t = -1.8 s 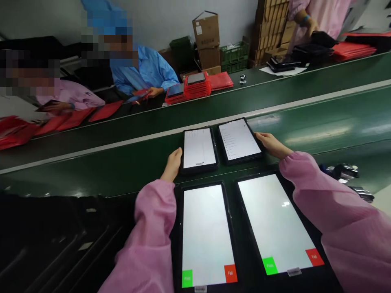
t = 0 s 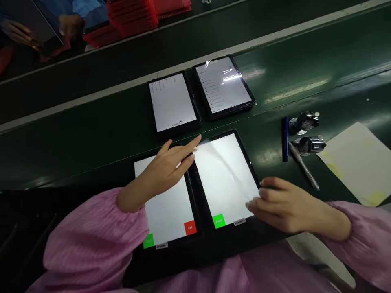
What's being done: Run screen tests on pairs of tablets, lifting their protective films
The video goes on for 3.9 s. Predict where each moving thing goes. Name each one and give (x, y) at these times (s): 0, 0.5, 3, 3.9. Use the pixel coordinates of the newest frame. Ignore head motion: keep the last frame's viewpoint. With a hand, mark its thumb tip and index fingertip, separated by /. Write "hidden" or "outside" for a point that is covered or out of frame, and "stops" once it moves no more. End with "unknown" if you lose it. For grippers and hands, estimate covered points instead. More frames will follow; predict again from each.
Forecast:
clear protective film: (226, 177) (212, 138) (212, 132) (227, 178)
left hand: (191, 158)/(199, 147) (221, 233)/(208, 250) (162, 234)/(164, 241) (145, 249)/(144, 260)
right hand: (254, 203)/(248, 208) (221, 124)/(227, 126) (227, 121)/(239, 125) (239, 218)/(236, 208)

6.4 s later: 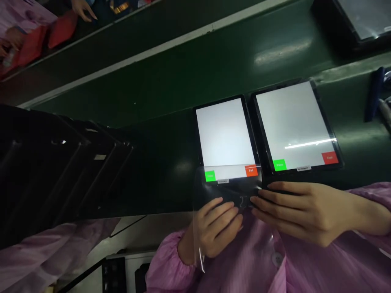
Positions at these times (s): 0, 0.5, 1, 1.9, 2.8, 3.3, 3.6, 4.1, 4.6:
clear protective film: (226, 212) (233, 194) (227, 148) stops
left hand: (238, 221)/(240, 218) (221, 209)/(227, 207) (191, 142)/(196, 130) (206, 175)/(211, 160) (202, 97)/(204, 105) (197, 97)/(200, 108) (198, 98)/(199, 109) (203, 98)/(204, 107) (191, 135)/(187, 128)
right hand: (278, 219)/(254, 213) (276, 199)/(257, 196) (268, 120)/(258, 115) (310, 146)/(298, 141) (305, 72)/(283, 88) (300, 66)/(280, 91) (296, 68)/(281, 92) (299, 66)/(283, 92) (332, 93)/(309, 104)

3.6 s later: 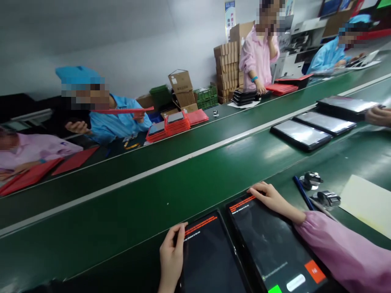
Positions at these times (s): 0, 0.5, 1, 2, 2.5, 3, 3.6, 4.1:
left hand: (183, 227)/(184, 227) (187, 227)/(189, 224) (176, 282)/(172, 260) outside/(176, 290) (186, 266)/(190, 251) (187, 251)/(189, 239) (176, 257)/(168, 243) (189, 236)/(177, 223)
right hand: (247, 189)/(247, 197) (249, 187)/(249, 196) (274, 217)/(267, 218) (286, 284)/(274, 274) (248, 231)/(244, 226) (241, 216)/(238, 216) (265, 196)/(260, 185) (265, 195)/(259, 185)

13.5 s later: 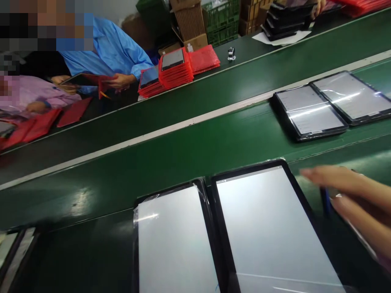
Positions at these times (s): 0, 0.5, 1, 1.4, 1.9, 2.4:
clear protective film: (272, 236) (272, 236) (245, 281) (270, 232) (249, 136) (258, 151)

